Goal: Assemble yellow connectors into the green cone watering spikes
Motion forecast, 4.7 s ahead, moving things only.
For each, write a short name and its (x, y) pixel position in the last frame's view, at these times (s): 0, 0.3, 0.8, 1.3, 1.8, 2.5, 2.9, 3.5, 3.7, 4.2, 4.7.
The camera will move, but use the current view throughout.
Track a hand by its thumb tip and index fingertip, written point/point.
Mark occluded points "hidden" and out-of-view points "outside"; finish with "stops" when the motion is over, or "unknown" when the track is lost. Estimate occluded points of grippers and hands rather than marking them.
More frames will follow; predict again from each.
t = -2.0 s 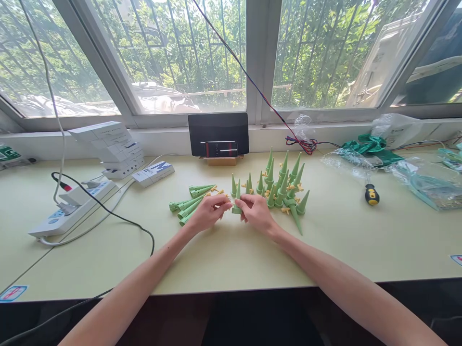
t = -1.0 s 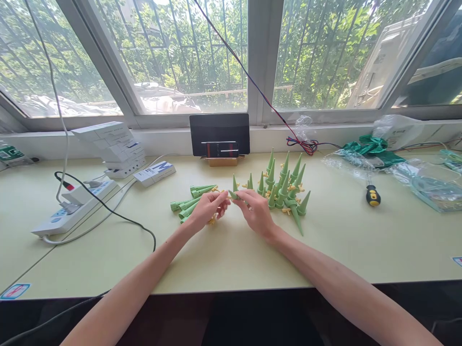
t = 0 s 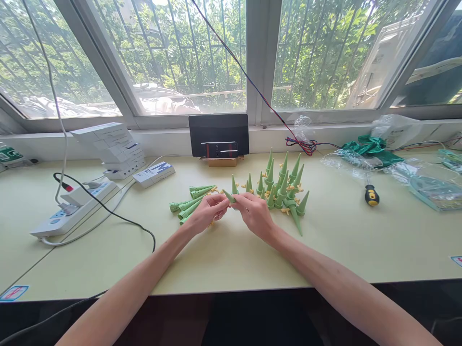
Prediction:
right hand: (233, 202)/(228, 203) (234, 200)/(236, 209) (234, 199)/(240, 212) (233, 197)/(235, 207) (233, 198)/(237, 210) (233, 201)/(238, 211) (233, 202)/(232, 206) (233, 202)/(238, 211) (233, 200)/(241, 212) (234, 197)/(238, 207) (233, 198)/(231, 200)

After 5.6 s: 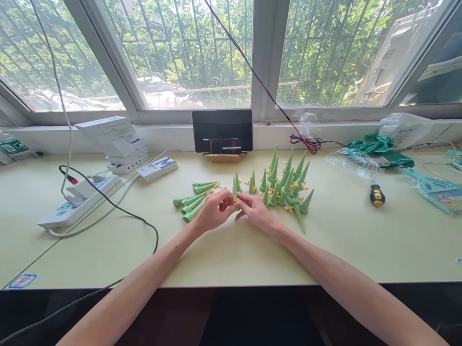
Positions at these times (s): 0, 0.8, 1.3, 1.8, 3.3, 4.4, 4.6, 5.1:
left hand: (238, 204)/(231, 207) (239, 205)/(233, 202) (240, 205)/(237, 202) (240, 206)/(236, 203) (240, 206)/(234, 204) (230, 191)/(231, 193) (232, 192)/(233, 194) (232, 192)/(228, 197)
right hand: (234, 199)/(229, 207) (233, 200)/(226, 203) (234, 199)/(225, 199) (234, 199)/(226, 199) (234, 201)/(227, 202) (236, 194)/(235, 192) (234, 196)/(236, 196) (235, 197)/(235, 201)

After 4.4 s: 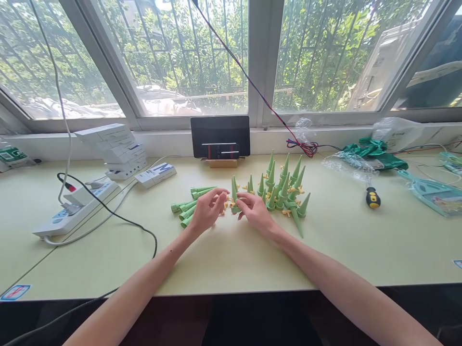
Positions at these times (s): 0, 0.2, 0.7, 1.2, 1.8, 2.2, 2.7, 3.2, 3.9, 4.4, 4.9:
green cone watering spike: (235, 198) (232, 200) (226, 200) (228, 214) (227, 218) stops
yellow valve connector: (231, 205) (230, 207) (231, 209) (234, 214) (234, 221) stops
small yellow valve screw: hidden hidden hidden hidden hidden (226, 198) (227, 198) (236, 205) stops
left hand: (228, 196)/(230, 198) (230, 197)/(231, 199) (230, 197)/(226, 202) (231, 204)/(223, 213) (228, 204)/(222, 216) (227, 197)/(221, 211) (229, 198)/(224, 210) (233, 208)/(231, 213) (233, 210)/(233, 213) (232, 205)/(231, 212) (231, 205)/(230, 211)
right hand: (234, 199)/(233, 197) (232, 201)/(234, 201) (233, 202)/(234, 206) (243, 203)/(236, 198) (243, 207)/(233, 205) (241, 208)/(232, 206) (240, 210)/(233, 211) (238, 202)/(236, 207) (238, 199)/(238, 206) (237, 198)/(240, 211) (241, 198)/(241, 219)

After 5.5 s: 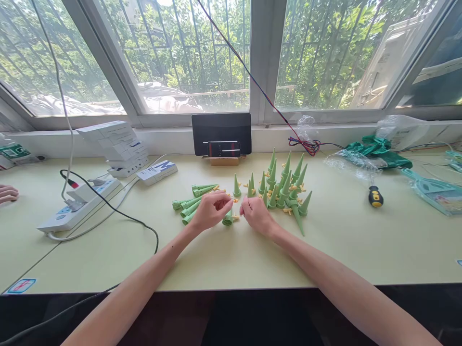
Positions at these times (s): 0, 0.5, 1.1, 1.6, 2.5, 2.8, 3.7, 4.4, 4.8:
green cone watering spike: (228, 216) (228, 216) (228, 216) (228, 216) (229, 213) (226, 210) (224, 189) stops
yellow valve connector: (235, 218) (235, 218) (235, 218) (235, 218) (236, 216) (234, 212) (230, 195) stops
small yellow valve screw: (235, 200) (235, 199) (235, 199) (239, 197) (240, 195) (241, 193) (238, 196) stops
left hand: (232, 202)/(231, 209) (232, 201)/(231, 207) (234, 202)/(232, 208) (236, 211)/(232, 212) (237, 217)/(234, 218) (234, 212)/(234, 212) (228, 195)/(230, 183) (228, 194)/(231, 191) (228, 194)/(230, 193)
right hand: (243, 196)/(242, 217) (241, 195)/(238, 203) (236, 199)/(237, 204) (239, 195)/(240, 202) stops

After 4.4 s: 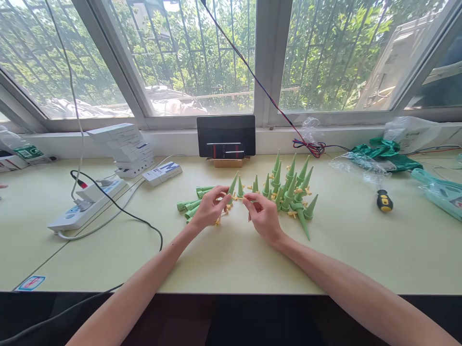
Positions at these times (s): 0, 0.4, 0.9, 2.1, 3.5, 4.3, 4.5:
left hand: (233, 196)/(236, 193) (233, 195)/(234, 194) (234, 197)/(232, 196) (237, 203)/(238, 203) stops

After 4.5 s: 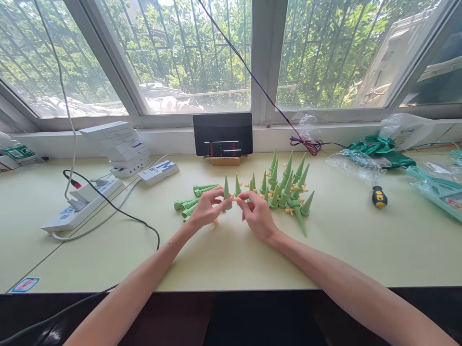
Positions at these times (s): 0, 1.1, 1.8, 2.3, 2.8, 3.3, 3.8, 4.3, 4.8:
right hand: (238, 200)/(238, 203) (239, 196)/(241, 210) (240, 195)/(244, 215) (237, 198)/(243, 217) (238, 197)/(243, 221) (235, 201)/(237, 199) (237, 199)/(239, 209) (238, 197)/(240, 212) (237, 200)/(239, 205)

